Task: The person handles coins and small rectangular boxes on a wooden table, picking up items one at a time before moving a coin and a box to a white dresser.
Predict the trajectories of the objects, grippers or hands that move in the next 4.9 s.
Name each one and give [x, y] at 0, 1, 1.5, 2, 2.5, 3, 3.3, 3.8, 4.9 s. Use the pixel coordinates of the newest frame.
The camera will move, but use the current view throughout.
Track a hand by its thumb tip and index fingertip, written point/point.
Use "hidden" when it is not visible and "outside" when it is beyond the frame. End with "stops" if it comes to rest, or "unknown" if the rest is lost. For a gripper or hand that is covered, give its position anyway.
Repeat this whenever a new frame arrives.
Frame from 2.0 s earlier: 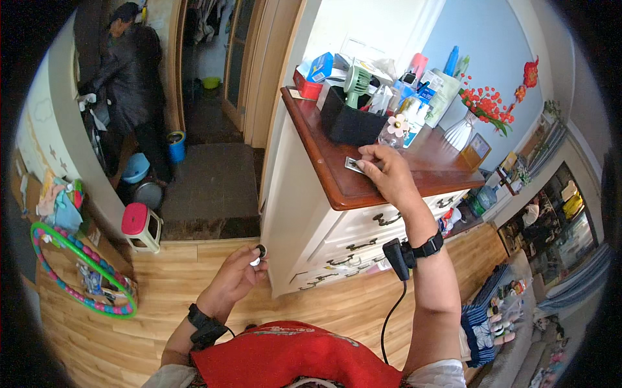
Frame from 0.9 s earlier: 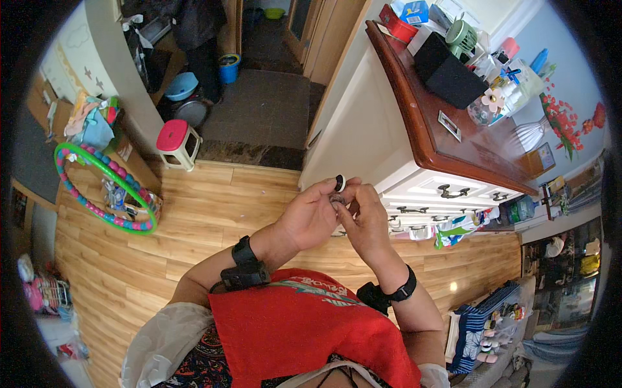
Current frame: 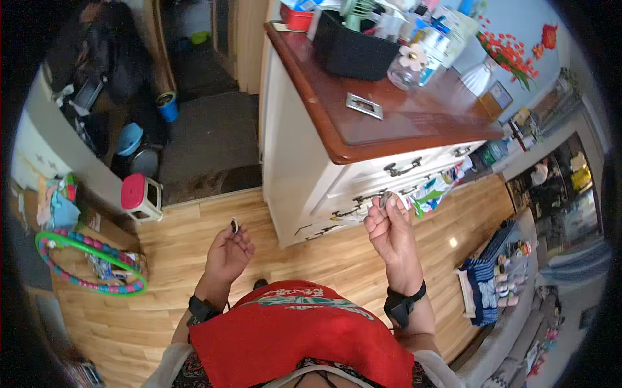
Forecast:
dark round coin with a light rim: [234, 226] [288, 192] [287, 82] [280, 46] [300, 31] [300, 37] [287, 28] [287, 28] hidden
silver round coin: [387, 199] [367, 235] [390, 242] [401, 253] [398, 262] [388, 247] [376, 235] [309, 202] [302, 43]
left hand: [229, 225]/[237, 224] [284, 199]/[290, 182] [285, 88]/[290, 78] [291, 52]/[287, 47] [301, 38]/[295, 33] [300, 38]/[293, 30] [293, 104]/[293, 94] [287, 220]/[299, 209] [301, 44]/[300, 41]
right hand: [392, 199]/[386, 197] [372, 228]/[366, 224] [393, 238]/[391, 233] [404, 248]/[404, 243] [399, 258]/[398, 255] [392, 242]/[392, 238] [379, 230]/[378, 223] [315, 198]/[306, 193] [417, 267]/[410, 268]

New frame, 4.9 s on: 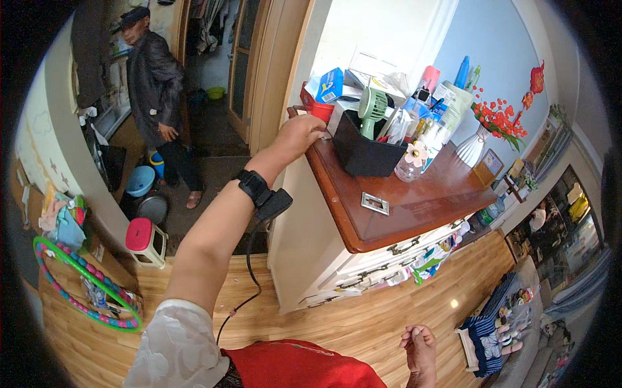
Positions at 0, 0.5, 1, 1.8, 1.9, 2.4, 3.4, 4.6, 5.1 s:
left hand: [323, 136]/[322, 132] [313, 129]/[310, 125] [252, 210]/[246, 219] outside outside outside unknown
right hand: [416, 328]/[410, 329] [387, 345]/[380, 344] outside unknown

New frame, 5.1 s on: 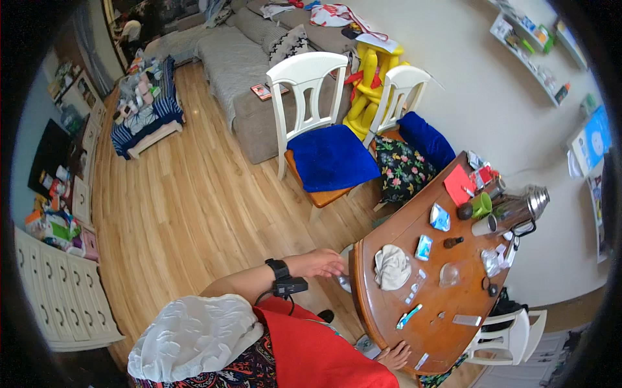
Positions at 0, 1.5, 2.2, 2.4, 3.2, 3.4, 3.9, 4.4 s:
small clear plastic vial strip: [422, 361] [422, 361] [422, 361] [421, 358] [421, 341] [399, 332] [379, 306] [363, 280]
left hand: [335, 259]/[339, 260] [295, 247]/[297, 250] [318, 256]/[321, 256] [328, 260]/[331, 260] [366, 292]/[368, 290] [382, 323]/[386, 319] [371, 307]/[372, 307] [351, 287]/[351, 288]
right hand: [389, 346]/[404, 341] [389, 348]/[395, 339] [412, 368]/[418, 367] [413, 362]/[419, 363] [416, 350]/[422, 348] [402, 341]/[407, 335] [403, 323]/[405, 320] [406, 308]/[408, 312]

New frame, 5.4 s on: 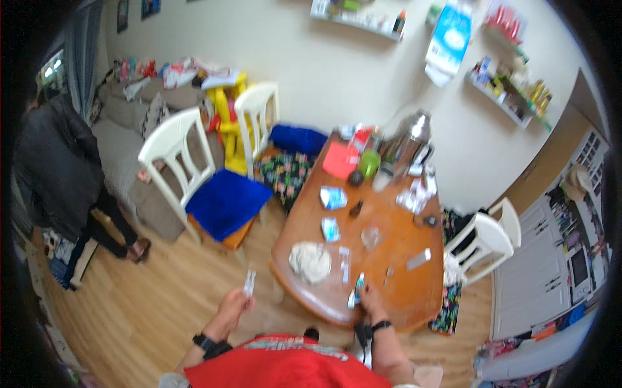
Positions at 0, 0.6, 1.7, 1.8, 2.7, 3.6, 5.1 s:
small clear plastic vial strip: [250, 283] [202, 289] [221, 166] [220, 163] [210, 144] [354, 22] [347, 8]
left hand: [247, 293]/[250, 296] [204, 300]/[205, 296] [216, 175]/[218, 174] [216, 172]/[218, 171] [209, 153]/[217, 157] [198, 131]/[202, 131] [212, 125]/[213, 126]
right hand: [359, 287]/[362, 290] [363, 284]/[364, 287] [376, 297]/[374, 302] [375, 298]/[374, 302] [213, 148]/[215, 134] [358, 20]/[359, 21] [348, 5]/[350, 7]

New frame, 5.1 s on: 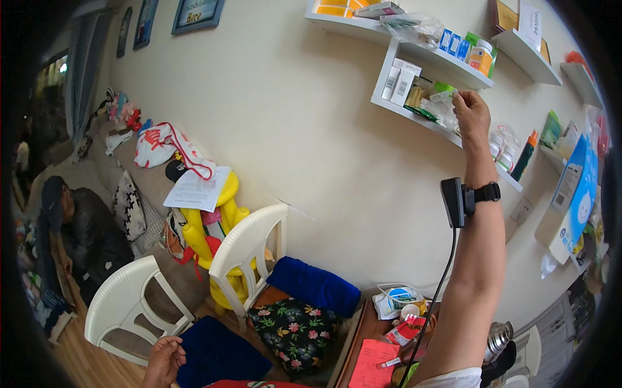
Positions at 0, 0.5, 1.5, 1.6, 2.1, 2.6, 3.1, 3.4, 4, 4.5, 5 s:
small clear plastic vial strip: [446, 98] [423, 82] hidden hidden hidden hidden hidden hidden hidden hidden hidden
left hand: [173, 341]/[176, 341] [167, 348]/[170, 349] [163, 349]/[167, 350] [163, 349]/[167, 350] [162, 350]/[165, 350] [161, 353]/[164, 352] [145, 363]/[148, 363] [130, 378]/[133, 379] [132, 378]/[135, 378] outside outside
right hand: [453, 94]/[453, 96] [420, 85]/[424, 88] [416, 92]/[422, 95] [417, 92]/[423, 95] [429, 91]/[431, 93] [440, 103]/[440, 104] [498, 157]/[496, 157] [487, 192]/[486, 194] outside unknown

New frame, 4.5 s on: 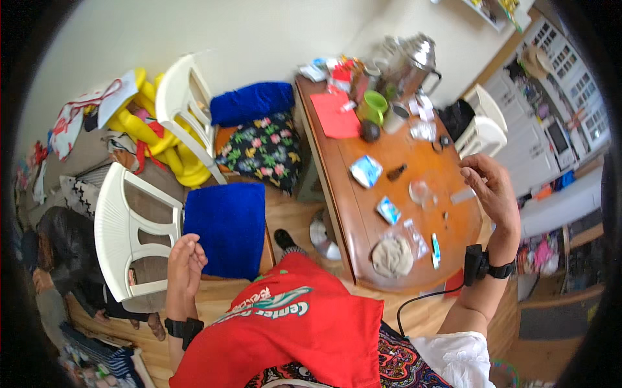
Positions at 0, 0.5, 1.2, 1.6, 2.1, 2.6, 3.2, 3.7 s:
long white rectangular box: [463, 195] [463, 195] [463, 195] [463, 195] [463, 195] [463, 195] [468, 206] [452, 251]
left hand: [191, 241]/[195, 238] [237, 258]/[241, 255] [319, 313]/[323, 310] [319, 312]/[323, 310] [368, 245]/[370, 244] [377, 241]/[379, 234] [380, 241]/[381, 235] [390, 238]/[388, 231]
right hand: [465, 170]/[464, 168] [431, 259]/[432, 254] [433, 259]/[442, 252] [430, 254]/[436, 251] [429, 251]/[436, 252] [455, 235]/[458, 236] [473, 212]/[476, 209] [463, 259]/[474, 241]

